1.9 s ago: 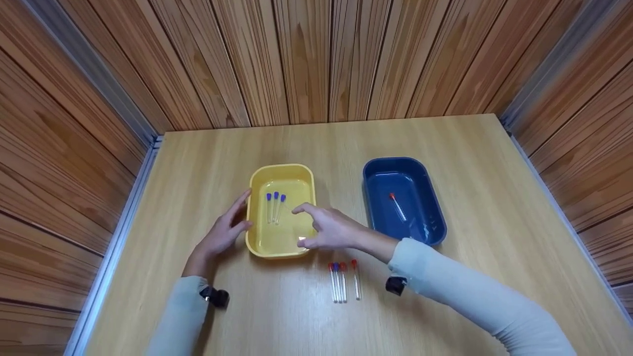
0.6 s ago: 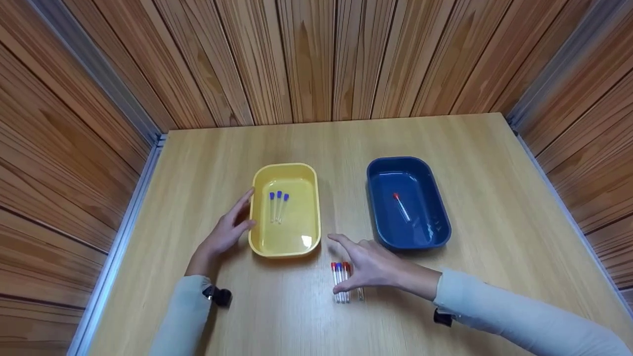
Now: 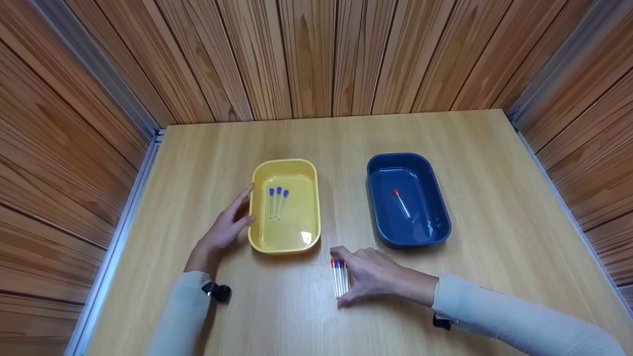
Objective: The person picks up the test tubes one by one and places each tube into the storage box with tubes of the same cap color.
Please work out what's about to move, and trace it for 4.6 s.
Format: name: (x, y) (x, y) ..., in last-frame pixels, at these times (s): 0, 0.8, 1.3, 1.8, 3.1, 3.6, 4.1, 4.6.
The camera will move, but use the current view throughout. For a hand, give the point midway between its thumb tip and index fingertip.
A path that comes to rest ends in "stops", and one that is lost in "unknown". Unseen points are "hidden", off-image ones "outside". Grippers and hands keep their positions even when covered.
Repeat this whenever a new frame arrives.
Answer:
blue-capped test tube: (339, 279) (340, 279) (340, 278) (341, 261) (327, 230) (314, 218) (303, 208) (289, 204)
right hand: (338, 279) (342, 282) (342, 281) (340, 264) (327, 230) (314, 218) (305, 208) (292, 204)

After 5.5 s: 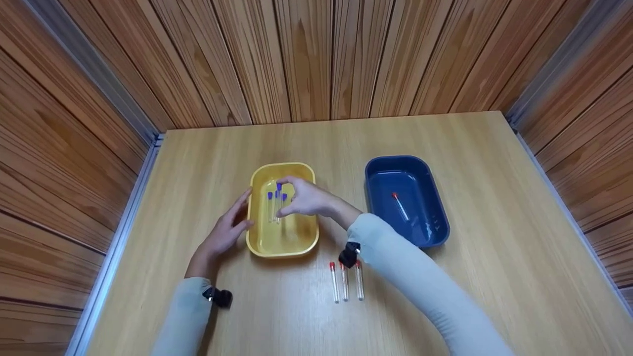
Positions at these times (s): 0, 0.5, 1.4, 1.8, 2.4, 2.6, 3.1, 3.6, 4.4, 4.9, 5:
blue-capped test tube: (279, 199) (273, 198) (270, 197) (269, 198) (268, 206) (268, 208) (269, 210) (270, 209) (266, 211) stops
right hand: (282, 200) (276, 198) (273, 198) (272, 199) (270, 206) (271, 209) (271, 211) (272, 212) (275, 210) (275, 204) (275, 203)

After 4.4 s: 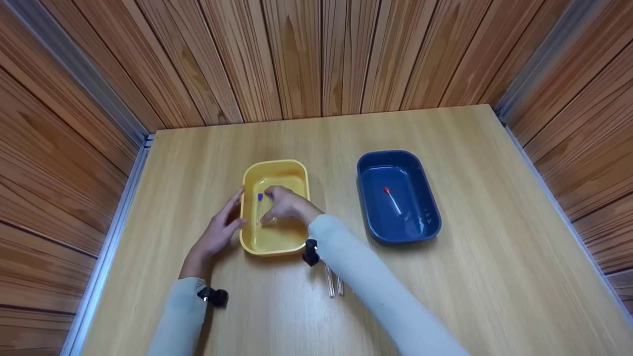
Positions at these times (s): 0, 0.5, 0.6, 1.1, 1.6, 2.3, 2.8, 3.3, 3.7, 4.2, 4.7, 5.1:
right hand: (268, 208) (268, 201) (268, 201) (271, 201) (274, 195) (285, 197) (287, 200) (297, 200) (305, 204) (329, 200) (348, 197) (365, 197)

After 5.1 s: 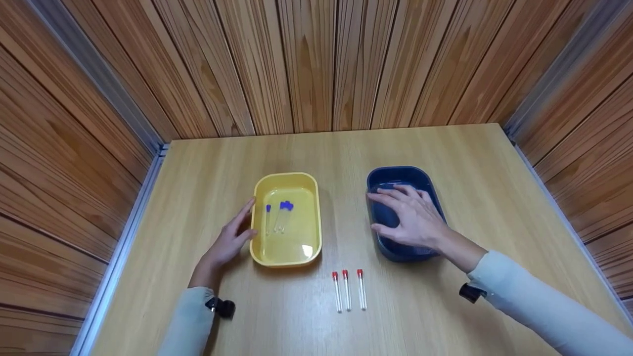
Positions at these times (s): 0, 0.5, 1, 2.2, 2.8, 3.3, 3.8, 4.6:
right hand: (375, 212) (398, 207) (411, 207) (435, 190) (440, 198) stops

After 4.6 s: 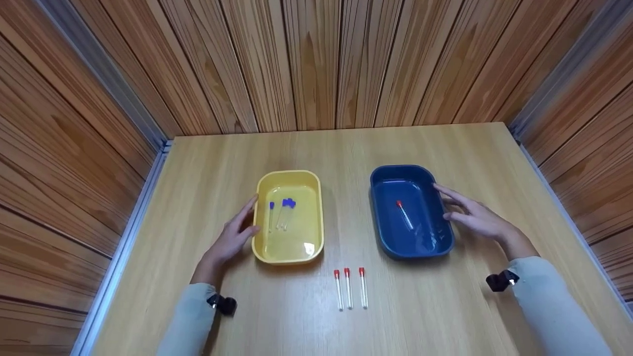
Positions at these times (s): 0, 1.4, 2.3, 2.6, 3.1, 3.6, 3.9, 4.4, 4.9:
left hand: (263, 210) (270, 201) (297, 214) (309, 220) (336, 237) (359, 254) (366, 264) (369, 283) (369, 285)

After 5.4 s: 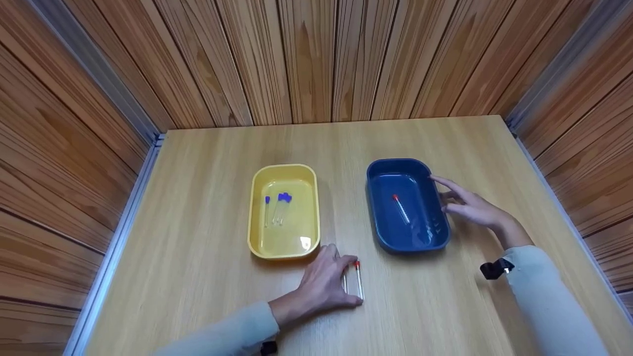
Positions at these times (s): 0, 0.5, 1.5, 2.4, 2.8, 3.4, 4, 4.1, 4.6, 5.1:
red-capped test tube: (360, 280) (364, 281) (366, 277) (375, 249) (382, 227) (384, 215) (402, 203) (405, 200) (407, 196) (412, 192)
left hand: (365, 281) (367, 283) (370, 280) (380, 248) (386, 226) (389, 214) (406, 203) (408, 200) (411, 194) (415, 192)

